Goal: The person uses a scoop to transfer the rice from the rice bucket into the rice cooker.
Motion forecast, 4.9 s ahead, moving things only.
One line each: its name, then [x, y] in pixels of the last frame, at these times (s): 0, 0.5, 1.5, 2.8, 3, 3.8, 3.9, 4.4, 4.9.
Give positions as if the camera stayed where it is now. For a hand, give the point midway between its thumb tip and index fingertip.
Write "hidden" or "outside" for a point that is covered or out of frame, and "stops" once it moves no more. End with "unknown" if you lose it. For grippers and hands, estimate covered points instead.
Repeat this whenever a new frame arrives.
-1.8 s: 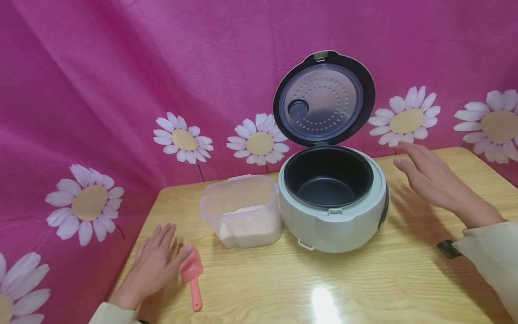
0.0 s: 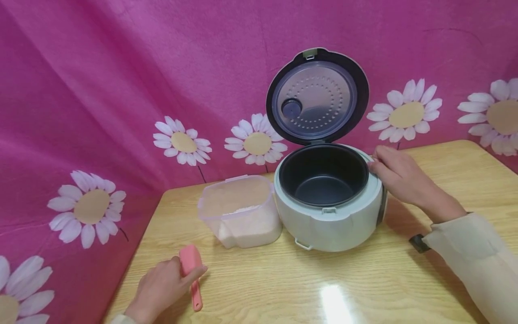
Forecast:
pink plastic scoop: [192, 268] [193, 268] [189, 266] [182, 240] [180, 234] [176, 197] [174, 192] [207, 196] [224, 204]
left hand: [200, 269] [198, 271] [192, 280] [182, 248] [178, 242] [169, 204] [168, 200] [195, 200] [214, 206]

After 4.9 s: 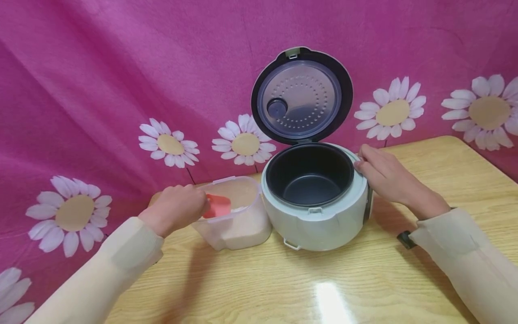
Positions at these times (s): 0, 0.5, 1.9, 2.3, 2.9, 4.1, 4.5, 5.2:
pink plastic scoop: [212, 206] [214, 210] hidden hidden [224, 215] [232, 211] [234, 211] [237, 208]

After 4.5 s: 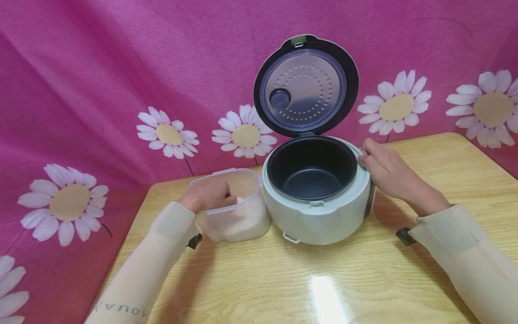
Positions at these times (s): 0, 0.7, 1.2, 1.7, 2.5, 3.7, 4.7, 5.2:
pink plastic scoop: [234, 204] [237, 201] [238, 197] [237, 195] [233, 191] [226, 179] [260, 165] [278, 166]
left hand: [231, 200] [232, 199] [236, 197] [234, 194] [225, 190] [214, 180] [248, 166] [264, 164]

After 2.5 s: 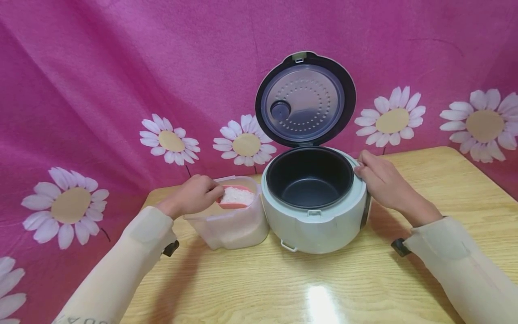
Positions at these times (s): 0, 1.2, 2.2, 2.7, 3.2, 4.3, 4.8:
pink plastic scoop: [232, 197] [226, 185] [260, 173] [277, 174] [288, 173] [279, 157] [266, 154]
left hand: [225, 196] [214, 186] [248, 173] [264, 171] [275, 170] [266, 153] [252, 150]

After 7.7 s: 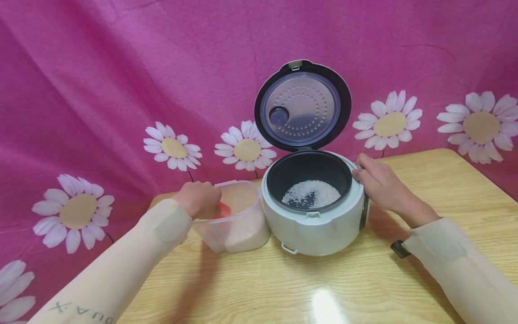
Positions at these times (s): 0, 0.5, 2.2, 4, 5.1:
pink plastic scoop: [221, 211] [219, 216] hidden [214, 229] [214, 229]

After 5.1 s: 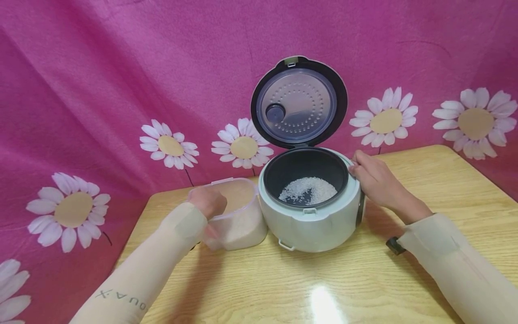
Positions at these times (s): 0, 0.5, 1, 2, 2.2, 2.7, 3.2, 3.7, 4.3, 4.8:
pink plastic scoop: [211, 227] [214, 226] [217, 226] [232, 215] [234, 213] [237, 212] [237, 211] [239, 207] [238, 204] [235, 199]

